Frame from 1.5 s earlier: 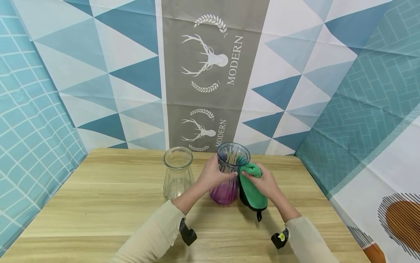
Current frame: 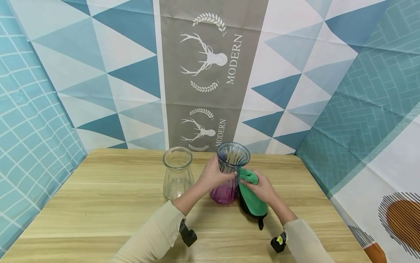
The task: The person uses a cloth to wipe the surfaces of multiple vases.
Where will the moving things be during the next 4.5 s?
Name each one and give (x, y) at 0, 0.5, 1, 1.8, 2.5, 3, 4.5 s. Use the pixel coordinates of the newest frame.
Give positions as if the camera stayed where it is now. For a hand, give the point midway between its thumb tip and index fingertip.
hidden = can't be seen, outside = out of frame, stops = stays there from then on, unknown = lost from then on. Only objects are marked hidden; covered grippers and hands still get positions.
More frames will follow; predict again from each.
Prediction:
green and black cloth: (253, 195) (252, 197) (253, 194) (256, 194) (259, 194) (262, 194) (265, 197)
left hand: (229, 164) (229, 164) (229, 163) (221, 168) (216, 175) (211, 184) (159, 189)
right hand: (238, 175) (238, 177) (243, 176) (247, 177) (253, 177) (259, 172) (269, 178)

